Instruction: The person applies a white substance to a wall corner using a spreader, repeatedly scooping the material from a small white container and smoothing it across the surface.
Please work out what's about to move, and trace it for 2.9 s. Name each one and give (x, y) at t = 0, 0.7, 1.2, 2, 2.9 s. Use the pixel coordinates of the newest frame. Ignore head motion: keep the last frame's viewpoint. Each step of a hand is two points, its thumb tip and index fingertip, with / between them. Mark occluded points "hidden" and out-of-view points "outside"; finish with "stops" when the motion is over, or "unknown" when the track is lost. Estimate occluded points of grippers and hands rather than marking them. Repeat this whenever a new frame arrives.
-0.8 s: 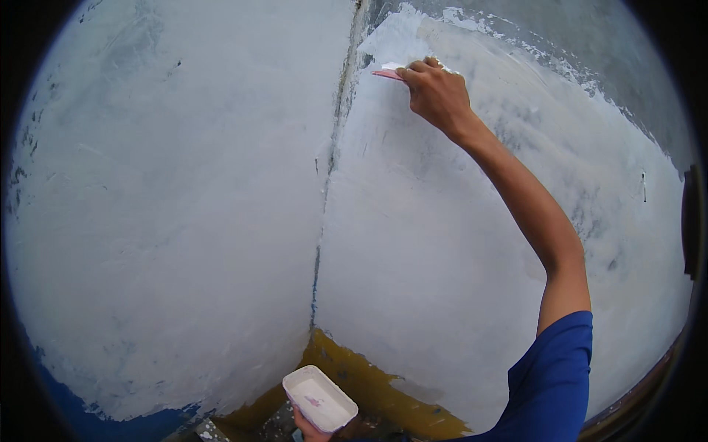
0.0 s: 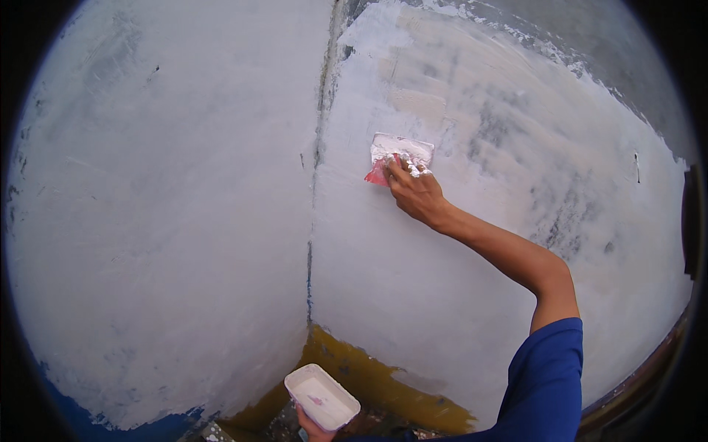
pink plastic putty spreader: (398, 159) (381, 154) (385, 72) (396, 86) (372, 68)
right hand: (401, 184)/(395, 174) (389, 167)/(383, 162) (392, 82)/(390, 81) (404, 99)/(385, 89) (383, 78)/(374, 73)

